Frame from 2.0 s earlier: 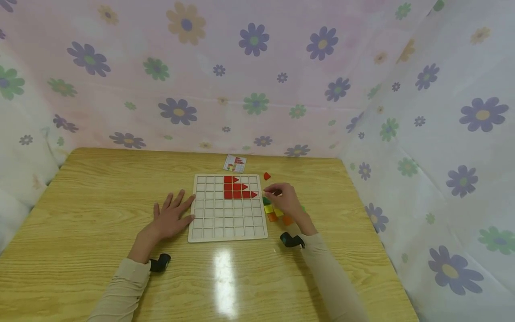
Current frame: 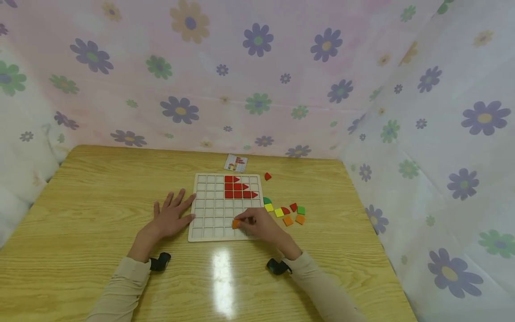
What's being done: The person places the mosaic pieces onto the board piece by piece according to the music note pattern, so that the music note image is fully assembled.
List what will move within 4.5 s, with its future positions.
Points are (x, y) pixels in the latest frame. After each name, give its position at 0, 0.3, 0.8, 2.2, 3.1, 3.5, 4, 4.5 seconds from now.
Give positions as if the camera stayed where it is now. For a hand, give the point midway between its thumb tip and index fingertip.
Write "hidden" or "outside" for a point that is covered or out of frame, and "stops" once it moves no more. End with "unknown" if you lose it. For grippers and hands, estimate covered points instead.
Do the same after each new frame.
orange square tile: (236, 224) (235, 216) (231, 205) stops
right hand: (240, 223) (239, 216) (235, 205) (233, 202) (259, 199) (298, 202) (305, 211) (302, 208)

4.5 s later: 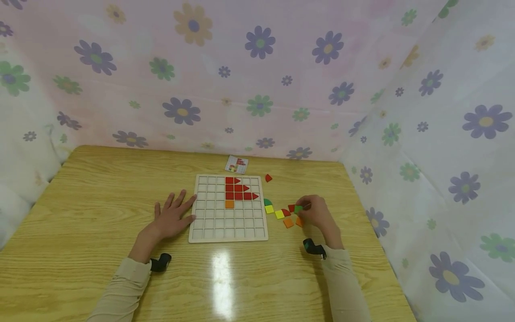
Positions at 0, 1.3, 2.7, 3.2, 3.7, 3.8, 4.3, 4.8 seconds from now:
green square tile: (299, 208) (234, 226) (229, 213) stops
right hand: (302, 210) (240, 226) (234, 212) (235, 212) (237, 212) (241, 211) (279, 208) (295, 225)

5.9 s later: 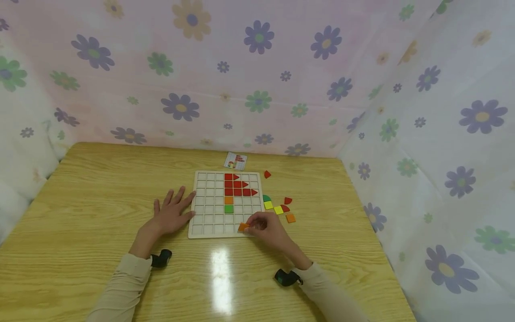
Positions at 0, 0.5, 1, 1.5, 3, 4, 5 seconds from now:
orange square tile: (243, 227) (231, 220) stops
red quarter-circle tile: (285, 208) (285, 208) (285, 208) (285, 208) (285, 208) (283, 208) (246, 226)
right hand: (250, 229) (238, 221) (235, 218) (234, 218) (252, 212) (287, 209) (251, 227)

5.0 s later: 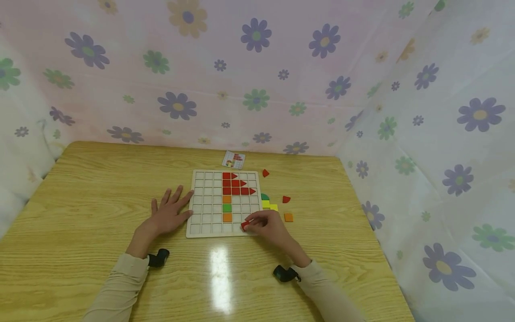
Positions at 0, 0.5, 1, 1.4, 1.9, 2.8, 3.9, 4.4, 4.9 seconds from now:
red quarter-circle tile: (245, 225) (232, 228) (228, 228) stops
right hand: (249, 227) (235, 231) (232, 228) (231, 228) (231, 228) (240, 226) (292, 207) (286, 212) (279, 211)

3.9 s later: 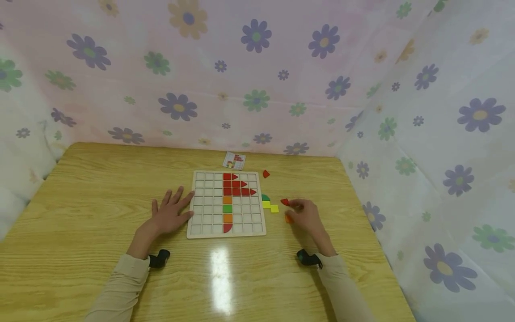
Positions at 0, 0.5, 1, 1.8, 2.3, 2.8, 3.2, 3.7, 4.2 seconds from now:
yellow square tile: (274, 208) (274, 208) (274, 210) (244, 226) (225, 233) (220, 229) stops
right hand: (292, 208) (287, 212) (280, 212) (252, 228) (230, 233) (226, 229) (224, 228) (222, 228) (225, 223)

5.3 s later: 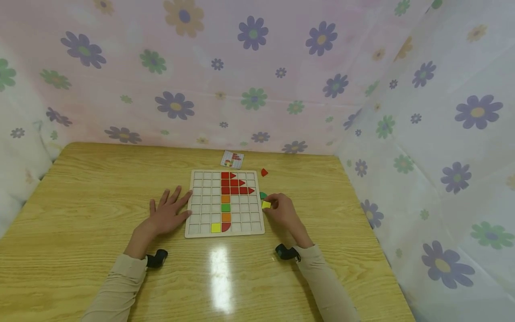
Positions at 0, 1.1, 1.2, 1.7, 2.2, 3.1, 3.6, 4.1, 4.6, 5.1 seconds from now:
yellow square tile: (266, 205) (238, 219) (233, 220) (216, 219) stops
right hand: (269, 207) (245, 218) (239, 220) (221, 218) (220, 217) (220, 216) (231, 215) (264, 199) (284, 198) (286, 202)

